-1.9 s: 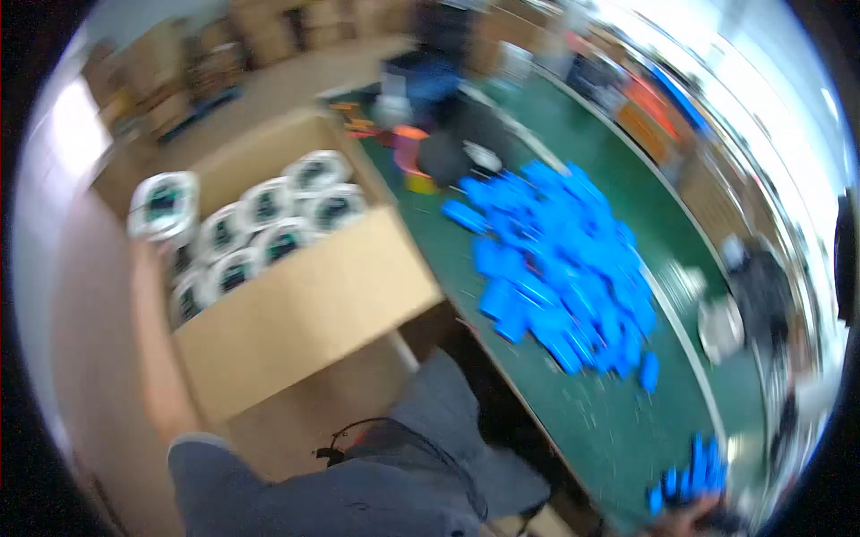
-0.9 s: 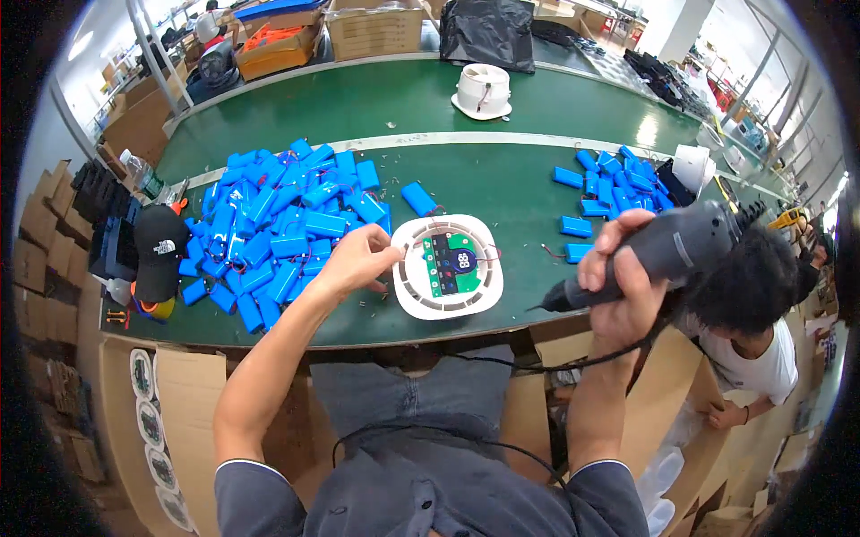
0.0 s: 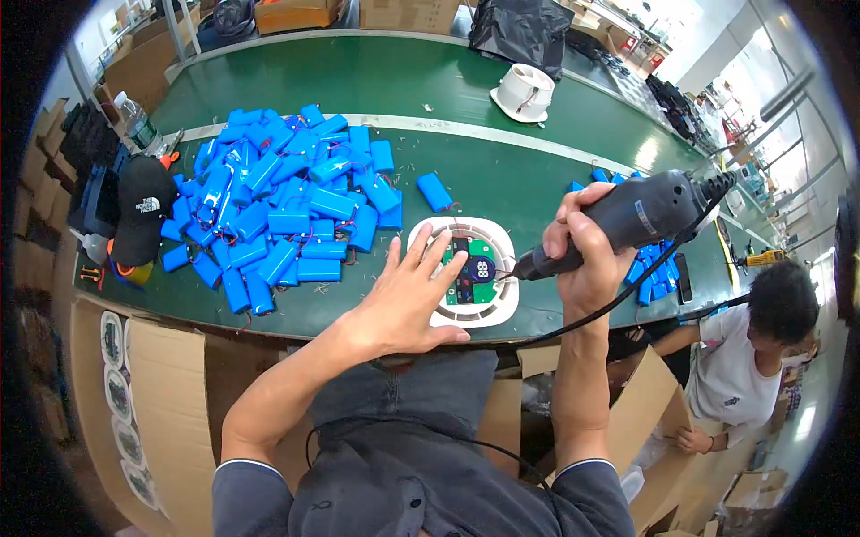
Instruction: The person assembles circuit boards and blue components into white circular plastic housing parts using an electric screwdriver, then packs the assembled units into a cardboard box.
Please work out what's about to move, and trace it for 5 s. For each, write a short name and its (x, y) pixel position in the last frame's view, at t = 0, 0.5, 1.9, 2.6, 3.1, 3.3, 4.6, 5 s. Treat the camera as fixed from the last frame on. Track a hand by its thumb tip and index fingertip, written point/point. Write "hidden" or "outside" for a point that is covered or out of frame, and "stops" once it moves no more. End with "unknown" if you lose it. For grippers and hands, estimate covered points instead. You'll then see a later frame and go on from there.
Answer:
white round housing with circuit board: (464, 273) hidden hidden (447, 267) (470, 257) (449, 279) (471, 313) (462, 283)
dark gray electric screwdriver: (625, 220) (617, 220) (560, 171) (560, 168) (584, 158) (433, 120) (472, 99) (469, 101)
right hand: (573, 215)/(584, 193) (572, 215)/(581, 194) (508, 169)/(518, 143) (510, 167)/(521, 148) (516, 165)/(522, 146) (419, 164)/(427, 156) (444, 129)/(450, 120) (426, 137)/(431, 127)

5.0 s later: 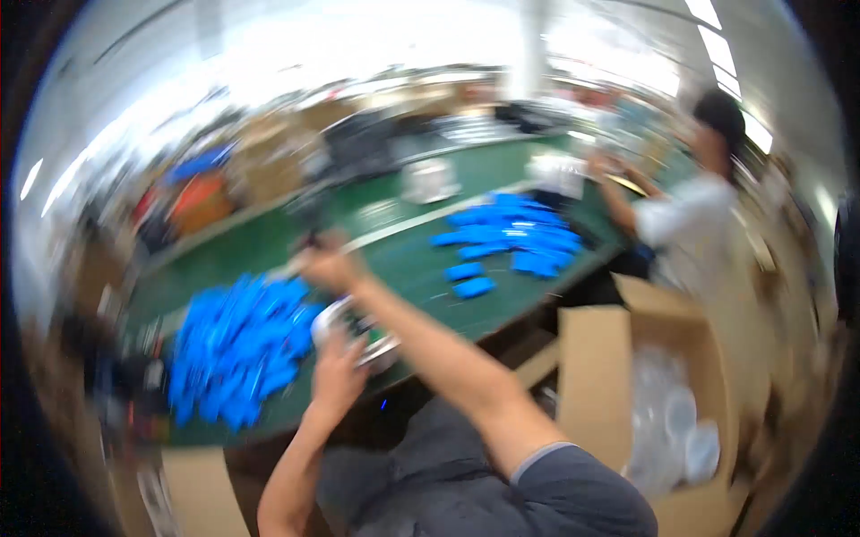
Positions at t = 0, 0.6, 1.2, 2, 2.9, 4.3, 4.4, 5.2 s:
white round housing with circuit board: (355, 336) (331, 328) (340, 323) (386, 328) (359, 300) (375, 305) (375, 305) (383, 294)
dark gray electric screwdriver: (314, 228) (335, 232) (411, 213) (467, 215) (458, 258) (452, 269) (458, 266) (446, 256)
left hand: (364, 367)/(364, 340) (372, 368)/(371, 342) (373, 369)/(371, 352) (351, 347)/(356, 346) (306, 347)/(306, 339) (366, 350)/(383, 328) (356, 348)/(378, 328) (404, 344)/(407, 295)
right hand: (302, 264)/(301, 256) (315, 259)/(317, 246) (395, 225)/(400, 198) (438, 227)/(440, 215) (424, 285)/(430, 264) (403, 301)/(406, 280) (407, 298)/(411, 276) (410, 278)/(414, 262)

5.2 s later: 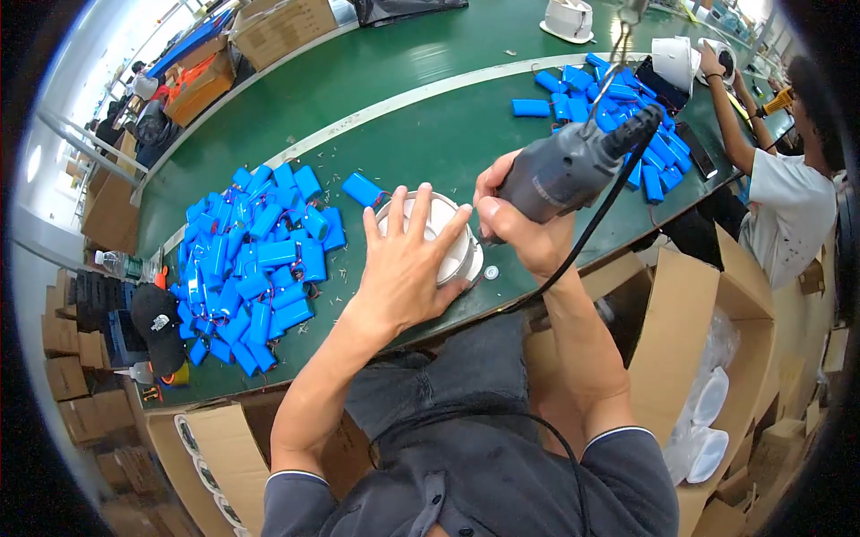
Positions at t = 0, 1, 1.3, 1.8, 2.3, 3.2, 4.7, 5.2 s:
white round housing with circuit board: (431, 239) (426, 243) (426, 243) (415, 252) (412, 258) (410, 254) hidden (393, 247)
dark gray electric screwdriver: (554, 175) (498, 133) (529, 152) (544, 155) (503, 140) (545, 121) (489, 134) (483, 135)
left hand: (457, 279)/(469, 210) (459, 281)/(467, 219) (456, 281)/(466, 219) (441, 295)/(435, 214) (434, 296)/(441, 224) (453, 289)/(410, 212) unknown
right hand: (482, 206)/(492, 175) (444, 180)/(453, 170) (467, 195)/(472, 167) (471, 197)/(476, 168) (441, 182)/(443, 158) (452, 179)/(457, 145) (424, 172)/(426, 146) (418, 174)/(422, 156)

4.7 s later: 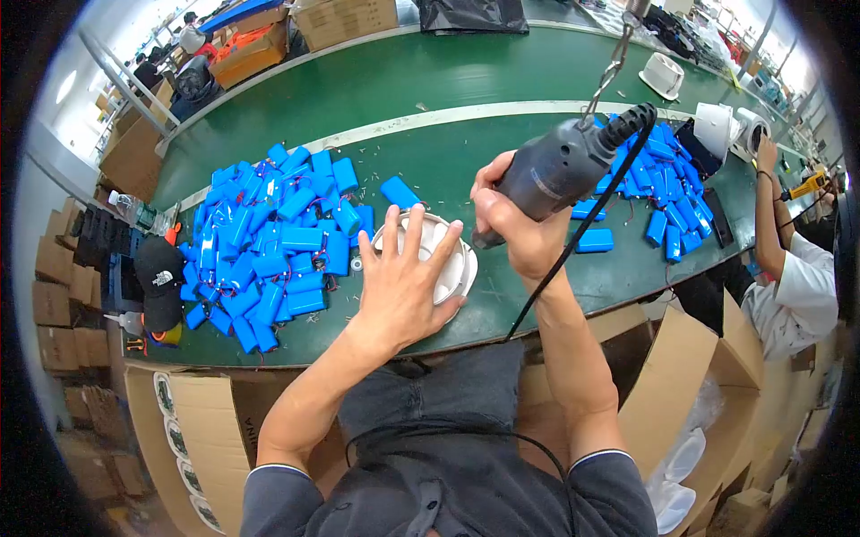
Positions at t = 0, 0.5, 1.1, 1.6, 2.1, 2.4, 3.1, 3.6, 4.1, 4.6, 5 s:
white round housing with circuit board: hidden (424, 258) (426, 260) (425, 262) (422, 270) (417, 264) (458, 214) (400, 131) (349, 101) (387, 121) (391, 134)
dark gray electric screwdriver: (551, 175) (544, 172) (516, 152) (610, 184) (689, 226) (631, 275) (549, 218) stops
right hand: (482, 195)/(489, 171) (475, 196)/(482, 180) (452, 197)/(458, 182) (501, 212)/(517, 179) (600, 195)/(607, 170) (612, 232)/(570, 197) (525, 185)/(519, 194) (507, 99)/(495, 103) (470, 88)/(455, 84) (498, 46)/(488, 38) (517, 52)/(504, 44)

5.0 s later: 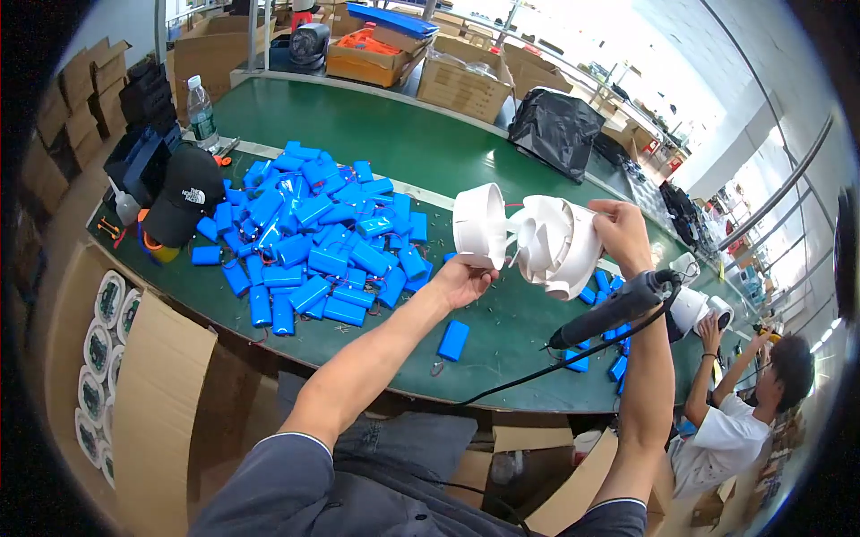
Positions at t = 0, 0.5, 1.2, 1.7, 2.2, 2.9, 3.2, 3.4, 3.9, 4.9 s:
white round housing with circuit board: (540, 242) (544, 232) (523, 164) (551, 207) stops
blue battery pack: (453, 340) (453, 340) (453, 340) (453, 340) (453, 340) (437, 329) (406, 308) (394, 294) hidden hidden
blue battery pack: (450, 258) (450, 258) (450, 258) (450, 258) (450, 258) (444, 254) (431, 244) (430, 238) hidden hidden
left hand: (483, 247)/(496, 254) (518, 198)/(503, 214) (150, 282)/(151, 263) (157, 295)/(157, 273) (215, 320)/(215, 285) (431, 360)/(437, 329) (419, 331)/(425, 312) (400, 325)/(407, 308) (142, 340)/(136, 326) (121, 335)/(118, 332)
right hand: (603, 220)/(595, 208) (583, 241)/(580, 225) (542, 192)/(544, 189) (571, 220)/(571, 216) (532, 383)/(557, 362) (429, 280)/(457, 255) (410, 272)/(433, 249) (405, 267)/(427, 246) (504, 282)/(499, 274) (599, 372)/(607, 328)

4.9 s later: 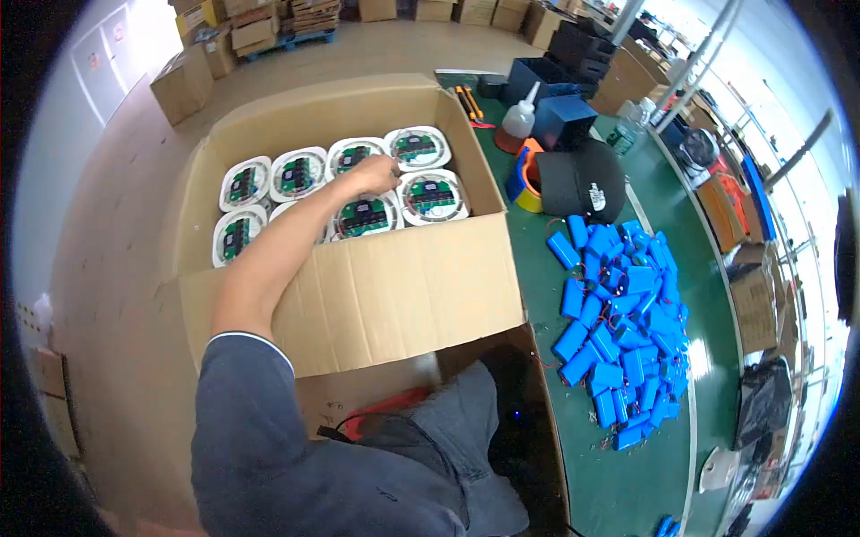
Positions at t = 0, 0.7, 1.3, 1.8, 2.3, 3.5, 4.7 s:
white round housing with circuit board: (417, 146) (417, 146) (417, 146) (417, 149) (415, 150) (588, 259) (648, 499)
left hand: (394, 181)/(391, 174) (403, 154)/(400, 151) (395, 164)/(390, 167) (387, 147)/(379, 137) (395, 142)/(380, 143) (581, 193)/(584, 197) (604, 516)/(651, 488)
right hand: outside outside outside outside outside outside (715, 512)/(723, 510)

